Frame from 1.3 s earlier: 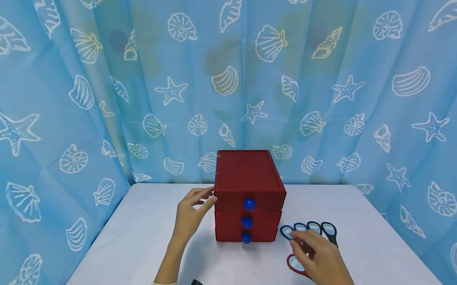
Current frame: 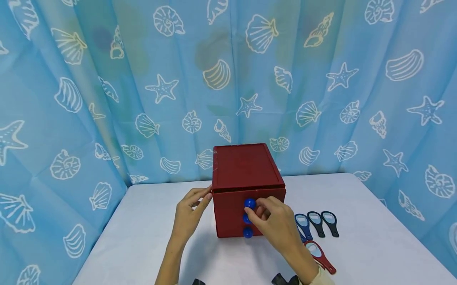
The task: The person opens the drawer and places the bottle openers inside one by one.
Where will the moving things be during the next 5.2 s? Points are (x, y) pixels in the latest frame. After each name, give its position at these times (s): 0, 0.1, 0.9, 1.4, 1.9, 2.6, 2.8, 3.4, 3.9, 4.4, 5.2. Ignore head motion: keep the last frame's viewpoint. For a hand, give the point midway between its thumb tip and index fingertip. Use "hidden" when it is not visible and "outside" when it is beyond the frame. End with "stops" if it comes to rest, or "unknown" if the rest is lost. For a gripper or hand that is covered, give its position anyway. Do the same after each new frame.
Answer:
top red drawer with blue knob: (249, 200) (250, 202) (253, 215) stops
red bottle opener: (319, 256) (319, 256) (319, 256) (319, 256) (319, 256) (330, 253) (336, 249) (341, 231) (339, 213) (328, 201) (304, 191)
right hand: (252, 208) (253, 211) (256, 225) (311, 244) (334, 265) (341, 264) (349, 261) (356, 243) (356, 224) (346, 211) (323, 201)

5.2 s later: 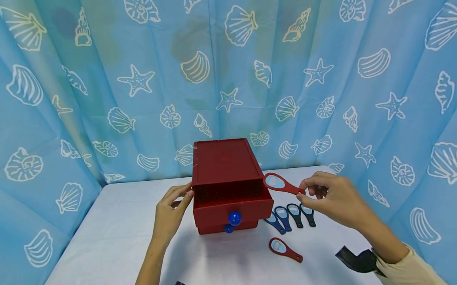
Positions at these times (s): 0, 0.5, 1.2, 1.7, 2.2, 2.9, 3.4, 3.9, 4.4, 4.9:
red bottle opener: (283, 185) (268, 184) (238, 199) hidden hidden hidden hidden hidden hidden hidden
red bottle opener: (285, 249) (285, 249) (285, 249) (285, 249) (285, 249) (285, 248) (285, 249) (287, 246) (294, 237) (298, 229)
right hand: (300, 194) (285, 192) (271, 187) (290, 204) (300, 235) (299, 251) (298, 255) (302, 251) (308, 244) (313, 237)

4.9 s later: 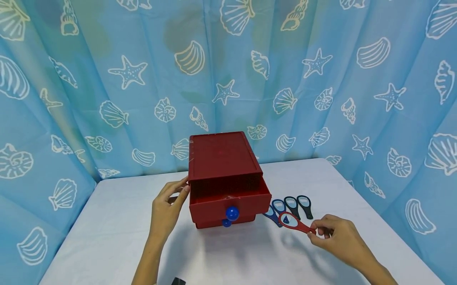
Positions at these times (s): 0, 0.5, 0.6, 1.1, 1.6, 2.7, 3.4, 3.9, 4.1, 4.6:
red bottle opener: (296, 223) (301, 215) (301, 213) (303, 207) (300, 202) (292, 190) (281, 188) (270, 187) (264, 185) (254, 184)
right hand: (310, 230) (315, 222) (316, 221) (319, 214) (316, 209) (308, 199) (298, 195) (287, 193) (282, 191) (273, 189)

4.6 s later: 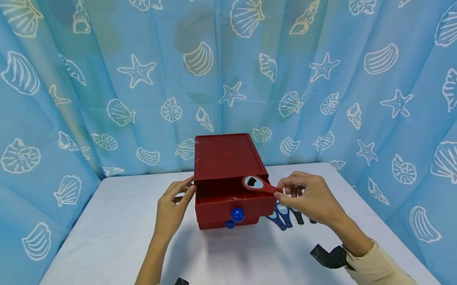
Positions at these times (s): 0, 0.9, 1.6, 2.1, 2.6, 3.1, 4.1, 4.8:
top red drawer with blue knob: (236, 208) (236, 208) (236, 207) (236, 205) (234, 199) (233, 194) (232, 189) (231, 188)
right hand: (279, 192) (277, 193) (277, 194) (275, 192) (272, 186) (272, 182) (269, 178) (268, 177)

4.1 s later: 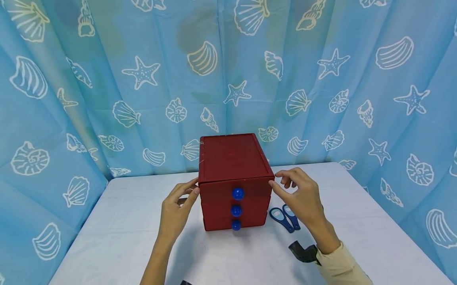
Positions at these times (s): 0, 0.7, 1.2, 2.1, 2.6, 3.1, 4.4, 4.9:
middle red drawer with blue knob: (236, 208) (236, 208) (236, 208) (235, 208) (236, 210) (237, 217) (241, 231) (241, 233)
right hand: (275, 179) (274, 179) (268, 193) (241, 213) (241, 217) (243, 222) (246, 238) (248, 240)

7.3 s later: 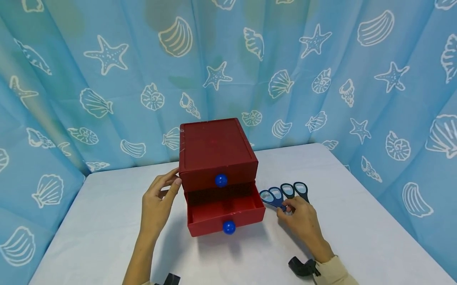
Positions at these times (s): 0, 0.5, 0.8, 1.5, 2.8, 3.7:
blue bottle opener: (272, 199) (277, 194) (281, 189) (275, 193) (252, 195) (241, 191)
right hand: (282, 206) (287, 201) (291, 198) (288, 199) (266, 201) (256, 194)

